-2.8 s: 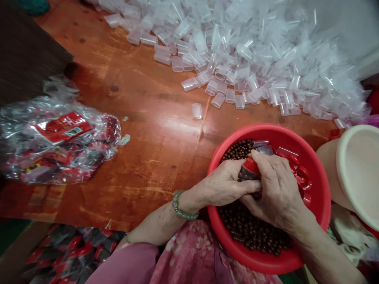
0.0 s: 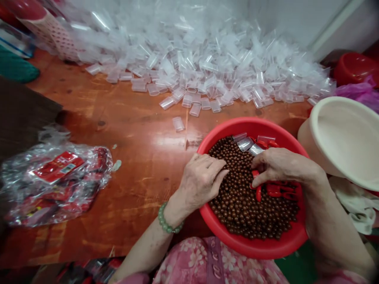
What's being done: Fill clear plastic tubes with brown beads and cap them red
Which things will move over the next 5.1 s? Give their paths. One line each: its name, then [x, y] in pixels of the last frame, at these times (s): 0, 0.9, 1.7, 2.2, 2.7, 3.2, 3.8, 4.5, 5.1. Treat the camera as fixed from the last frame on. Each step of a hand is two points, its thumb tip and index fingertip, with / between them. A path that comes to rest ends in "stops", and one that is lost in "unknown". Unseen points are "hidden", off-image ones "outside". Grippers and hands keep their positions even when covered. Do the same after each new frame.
left hand: [225, 169]/[225, 166] [224, 170]/[226, 169] [219, 166]/[225, 164] [209, 166]/[210, 145] unknown
right hand: [251, 181]/[262, 175] [229, 145]/[230, 144] [226, 167]/[213, 165] [228, 180]/[214, 164] [234, 175]/[217, 161] [239, 181]/[221, 166] [238, 176]/[221, 153] [229, 181]/[214, 146] [230, 175]/[217, 151]

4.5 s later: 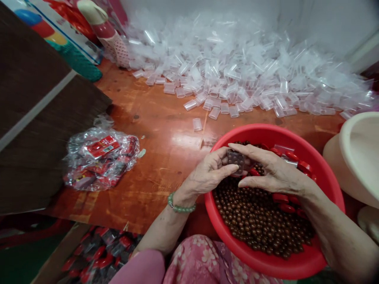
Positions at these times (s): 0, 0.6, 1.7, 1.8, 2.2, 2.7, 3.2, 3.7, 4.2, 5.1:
clear plastic tube: [236, 162] [239, 161] [240, 162] [239, 163] [239, 162] [233, 152] [231, 152] [227, 152] [235, 156] [233, 161]
red plastic cap: hidden hidden hidden hidden hidden hidden [249, 148] [246, 154] [248, 147] [231, 146]
left hand: [245, 168]/[247, 155] [245, 170]/[249, 158] [244, 173]/[244, 166] [242, 172]/[244, 164] [238, 169]/[243, 163] [236, 160]/[236, 153] [238, 158]/[237, 152] [236, 157]/[238, 152] [239, 163]/[244, 152] [240, 167]/[244, 164]
right hand: [239, 182]/[229, 146] [240, 176]/[231, 151] [242, 176]/[257, 165] [243, 177]/[256, 165] [245, 174]/[245, 162] [241, 168]/[246, 168] [246, 154]/[244, 150] [249, 158]/[242, 151] [253, 139]/[246, 145] [237, 149]/[232, 140]

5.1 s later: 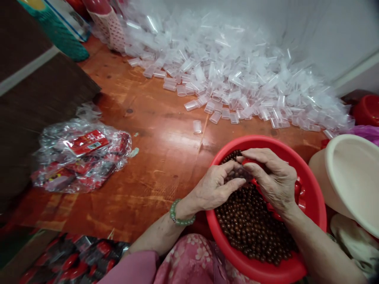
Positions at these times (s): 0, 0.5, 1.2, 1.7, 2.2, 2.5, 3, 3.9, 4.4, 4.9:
clear plastic tube: [238, 173] [240, 170] [237, 169] [238, 169] [239, 169] [237, 170] [237, 172] [228, 204] outside hidden
red plastic cap: [240, 159] [250, 161] [250, 161] [247, 160] [243, 159] [241, 158] [242, 162] [157, 244] outside hidden
clear plastic tube: hidden hidden hidden hidden hidden hidden hidden hidden [260, 167] [251, 166]
left hand: [246, 180]/[249, 177] [244, 176]/[246, 175] [243, 174]/[244, 173] [244, 176]/[245, 170] [243, 175]/[243, 171] [245, 174]/[241, 171] [247, 174]/[243, 176] [232, 192]/[234, 188] [118, 271]/[116, 267] unknown
right hand: [245, 163]/[243, 155] [250, 164]/[246, 150] [248, 166]/[248, 154] [248, 162]/[247, 153] [236, 178]/[244, 153] [231, 178]/[237, 148] [229, 181]/[236, 153] [219, 212]/[218, 177] [261, 174]/[254, 161] [253, 168]/[247, 162]

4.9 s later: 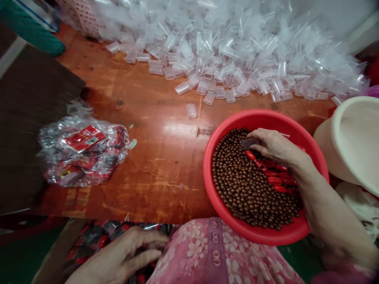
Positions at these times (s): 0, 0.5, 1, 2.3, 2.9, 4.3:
clear plastic tube: [250, 144] hidden hidden [237, 149] [247, 150] [240, 142]
right hand: [252, 146]/[246, 140] [250, 144]/[245, 141] [237, 153]/[232, 151] [235, 161]/[228, 146] [253, 161]/[237, 144] [260, 163]/[253, 143]

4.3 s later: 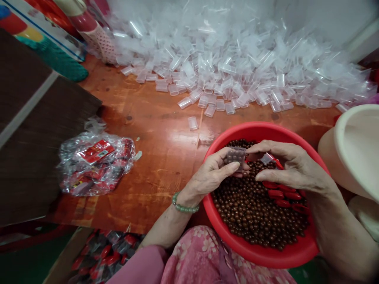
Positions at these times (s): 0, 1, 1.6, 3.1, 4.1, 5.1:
clear plastic tube: [235, 157] [232, 154] [234, 156] [226, 148] [235, 158] [230, 156]
red plastic cap: hidden hidden [260, 136] [239, 150] [241, 151] [234, 146]
left hand: [246, 166]/[247, 160] [241, 160]/[243, 153] [241, 161]/[244, 157] [235, 156]/[238, 149] [241, 164]/[244, 163] [239, 155]/[244, 156]
right hand: [253, 179]/[247, 159] [244, 162]/[242, 164] [256, 139]/[263, 117] [245, 157]/[236, 148] [245, 157]/[238, 148] [225, 169]/[232, 137]

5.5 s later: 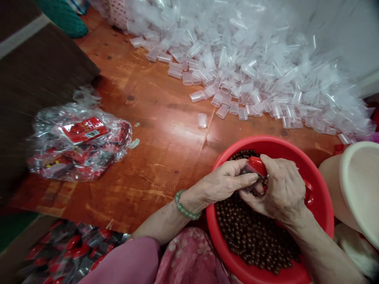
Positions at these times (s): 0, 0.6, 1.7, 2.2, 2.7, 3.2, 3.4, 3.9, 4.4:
clear plastic tube: [252, 175] [251, 173] [248, 174] [248, 173] [248, 177] [244, 182] [248, 194] hidden hidden
red plastic cap: [257, 165] [258, 166] [254, 167] [252, 164] [250, 165] [247, 169] [252, 180] hidden hidden
left hand: [271, 180]/[265, 182] [261, 178]/[258, 180] [257, 178]/[256, 180] [259, 175]/[258, 175] [265, 170]/[262, 179] [246, 158]/[260, 173] [253, 169]/[260, 185] unknown
right hand: [240, 181]/[258, 154] [260, 178]/[258, 162] [256, 178]/[256, 167] [239, 180]/[254, 157] [239, 181]/[250, 158] [240, 189]/[247, 162] [245, 196]/[249, 176] [268, 174]/[264, 166] [264, 173]/[264, 166]

